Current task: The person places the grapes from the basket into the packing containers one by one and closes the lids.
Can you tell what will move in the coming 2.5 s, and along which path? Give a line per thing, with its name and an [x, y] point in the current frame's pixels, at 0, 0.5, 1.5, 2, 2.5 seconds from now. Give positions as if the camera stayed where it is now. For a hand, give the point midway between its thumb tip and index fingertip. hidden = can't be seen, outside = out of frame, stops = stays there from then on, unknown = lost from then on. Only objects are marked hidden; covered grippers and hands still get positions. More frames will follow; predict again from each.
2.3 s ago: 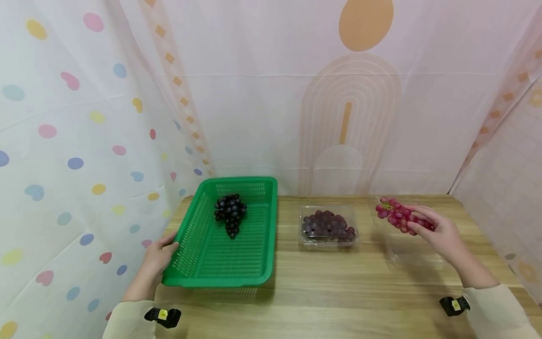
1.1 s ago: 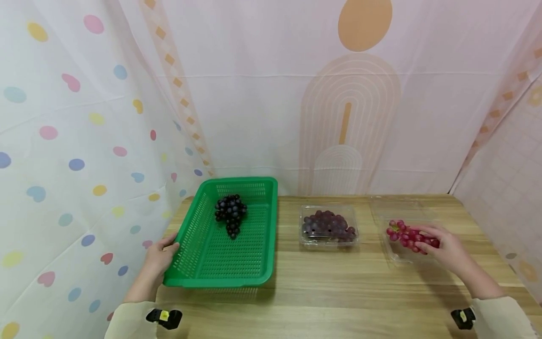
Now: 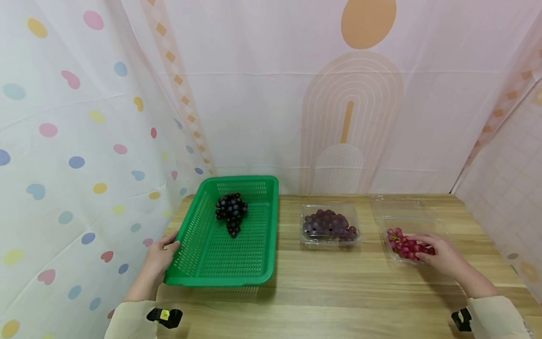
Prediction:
right hand: [398, 246] [397, 246] [395, 244] [395, 243] [384, 234]

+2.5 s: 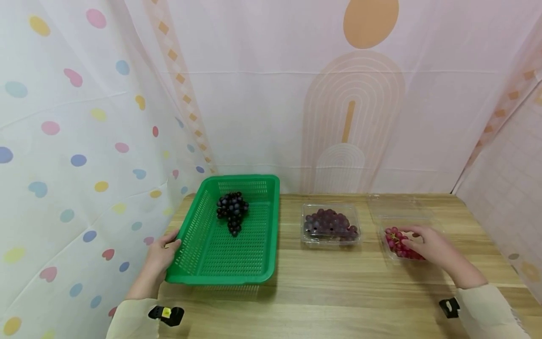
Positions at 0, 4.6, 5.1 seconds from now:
bunch of black grapes: [233, 210] [246, 213] [247, 205]
left hand: [169, 233] [226, 202] [228, 192]
right hand: [384, 234] [432, 234] unknown

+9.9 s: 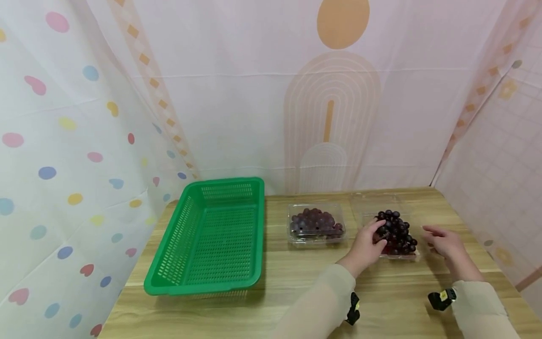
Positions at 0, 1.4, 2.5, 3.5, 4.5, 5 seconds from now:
bunch of black grapes: [395, 233] [404, 232] [401, 227] [392, 221] [390, 227] [391, 226]
left hand: [373, 228] [356, 234] [354, 239] stops
right hand: [410, 229] [398, 213] [383, 221] [385, 211] [376, 220] [377, 217]

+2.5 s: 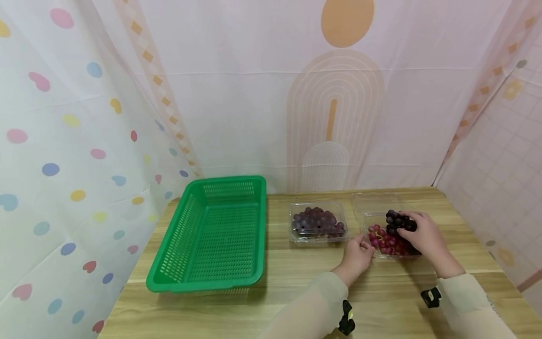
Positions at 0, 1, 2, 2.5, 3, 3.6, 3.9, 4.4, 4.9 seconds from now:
bunch of black grapes: [403, 227] [395, 221] [392, 226] [393, 225] [400, 214] [396, 232] stops
right hand: [385, 220] [387, 210] [378, 219] [378, 216] [383, 206] [387, 223] [392, 227] [398, 228] [402, 231]

